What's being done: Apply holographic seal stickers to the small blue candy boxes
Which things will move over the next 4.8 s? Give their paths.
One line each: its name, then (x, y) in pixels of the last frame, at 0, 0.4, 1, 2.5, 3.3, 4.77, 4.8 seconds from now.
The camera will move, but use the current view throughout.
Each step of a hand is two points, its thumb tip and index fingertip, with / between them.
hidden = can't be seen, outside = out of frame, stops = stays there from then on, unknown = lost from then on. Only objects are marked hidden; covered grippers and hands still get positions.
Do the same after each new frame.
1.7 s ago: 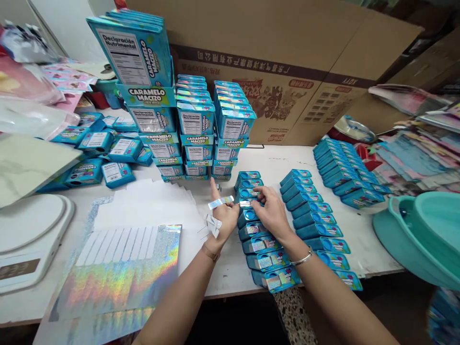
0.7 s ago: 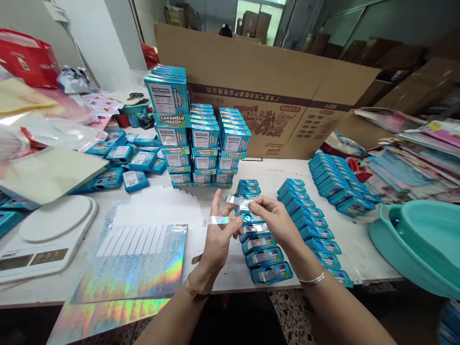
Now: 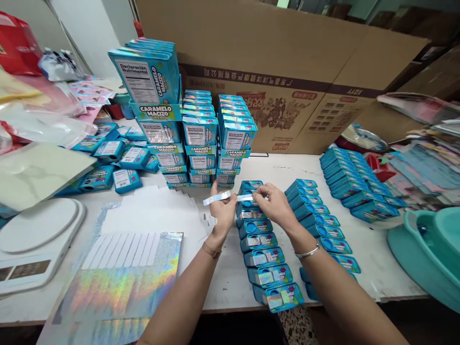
holographic seal sticker: (245, 198) (247, 202) (252, 211) stops
holographic seal sticker: (217, 197) (222, 202) (216, 216) outside (252, 250) (250, 195) (250, 195)
holographic seal sticker: hidden (215, 224) (210, 234) (210, 285) hidden hidden hidden
holographic seal sticker: hidden hidden (204, 242) (198, 298) hidden hidden hidden
left hand: (236, 193)/(219, 178) (238, 200)/(224, 186) (237, 209)/(221, 185) outside (244, 234)/(249, 250) (243, 195)/(241, 203) (243, 195)/(241, 203)
right hand: (254, 194)/(256, 202) (256, 199)/(255, 204) (261, 196)/(256, 188) (239, 310)/(243, 306) (271, 220)/(264, 227) (256, 191)/(259, 191) (256, 191)/(260, 189)

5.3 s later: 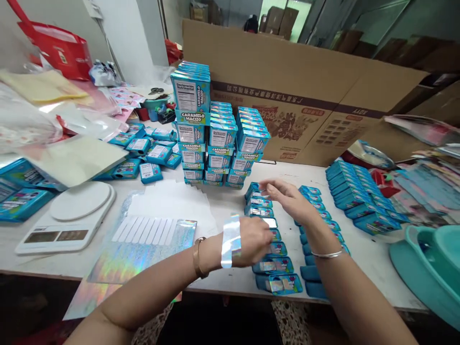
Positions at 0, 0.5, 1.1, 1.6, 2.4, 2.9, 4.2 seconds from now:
holographic seal sticker: (235, 235) (245, 244) (266, 213) (278, 228) (302, 231) (273, 203) (258, 186)
holographic seal sticker: (227, 246) (240, 233) (259, 213) (270, 238) (271, 230) (230, 229) hidden
right hand: (266, 188)/(260, 188) (250, 236)/(257, 242) (274, 215)/(278, 225) (288, 222)/(290, 232) (310, 222)/(309, 232) (282, 195)/(285, 202) (261, 185)/(264, 180)

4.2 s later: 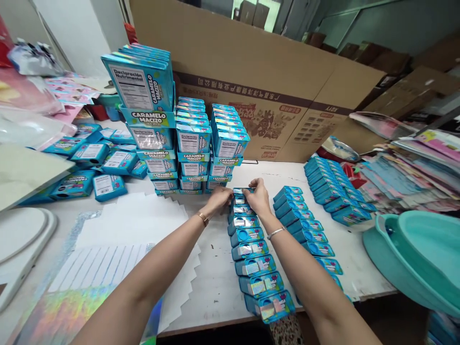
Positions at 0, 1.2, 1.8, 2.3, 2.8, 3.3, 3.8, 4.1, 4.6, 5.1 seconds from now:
holographic sticker sheet: (93, 287) (93, 287) (93, 287) (93, 287) (93, 287) (117, 307) outside outside outside outside
holographic seal sticker: (241, 191) (257, 207) (257, 207) (257, 207) hidden hidden hidden hidden hidden hidden
holographic seal sticker: hidden (340, 315) (329, 301) (333, 302) (335, 310) (338, 320) (342, 331) stops
left hand: (231, 194)/(231, 200) (327, 309)/(320, 274) (313, 295)/(309, 261) (303, 296)/(311, 262) (155, 323)/(140, 287) (130, 262)/(136, 240) (184, 326)/(188, 338) outside outside outside
right hand: (244, 190)/(247, 184) (359, 312)/(356, 325) (341, 299)/(340, 310) (346, 300)/(345, 281) (272, 344)/(271, 307) (156, 261)/(155, 239) (221, 342)/(199, 331) outside outside outside

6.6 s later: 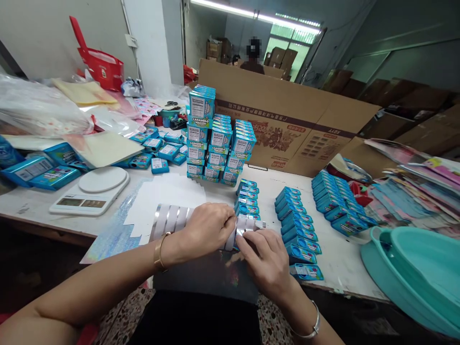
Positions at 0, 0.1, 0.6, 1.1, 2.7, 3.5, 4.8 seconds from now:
holographic sticker sheet: (207, 257) (206, 254) (198, 259) (202, 276) hidden (186, 270) (174, 217)
holographic seal sticker: (249, 225) (248, 226) (268, 229) (272, 231) hidden (179, 231) (273, 231)
holographic seal sticker: (240, 225) (239, 226) (269, 211) (266, 197) (208, 252) (187, 241) (279, 237)
holographic seal sticker: hidden hidden hidden hidden hidden (235, 246) (310, 240)
left hand: (232, 217)/(226, 229) (230, 215)/(226, 225) (225, 221)/(219, 230) (230, 240)/(225, 250) unknown
right hand: (247, 246)/(235, 240) (245, 252)/(232, 245) (283, 223)/(276, 212) (278, 219)/(274, 197) (225, 238)/(215, 209) (242, 247)/(231, 240) (325, 242)/(321, 244)

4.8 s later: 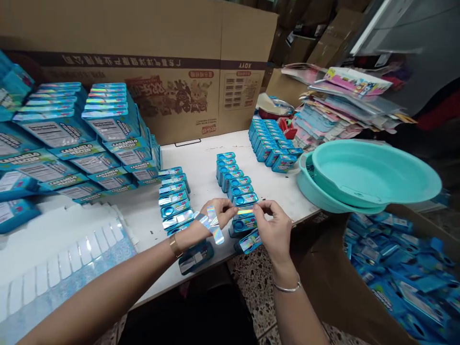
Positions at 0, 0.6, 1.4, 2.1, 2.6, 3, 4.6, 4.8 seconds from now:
holographic seal sticker: (206, 222) (212, 217) (205, 231) (193, 247) (180, 278) (198, 261) (211, 288) (241, 229)
holographic seal sticker: (215, 225) (222, 221) (216, 253) (215, 297) (246, 256) (247, 240) hidden hidden
holographic seal sticker: (245, 211) (243, 215) hidden hidden hidden hidden hidden (242, 226)
left hand: (237, 210)/(232, 219) (235, 214)/(235, 219) (231, 238)/(229, 242) (251, 248)/(248, 247) (239, 265)/(247, 243) (235, 238)/(233, 253) unknown
right hand: (257, 206)/(256, 209) (254, 207)/(253, 205) (222, 246)/(216, 253) (249, 342)/outside (257, 259)/(256, 268) (258, 229)/(259, 236) (215, 267)/(210, 271) (251, 217)/(255, 225)

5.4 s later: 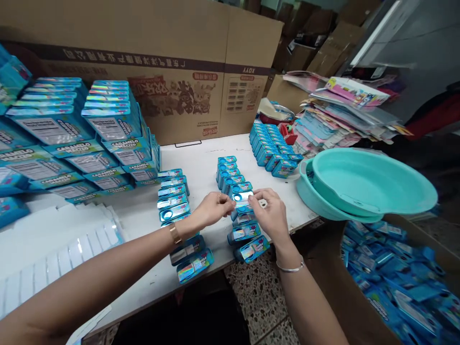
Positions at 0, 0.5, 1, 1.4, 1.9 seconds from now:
right hand: (252, 197)/(252, 205) (250, 201)/(249, 207) (249, 201)/(248, 207) (248, 202)/(247, 208) (249, 204)/(249, 193)

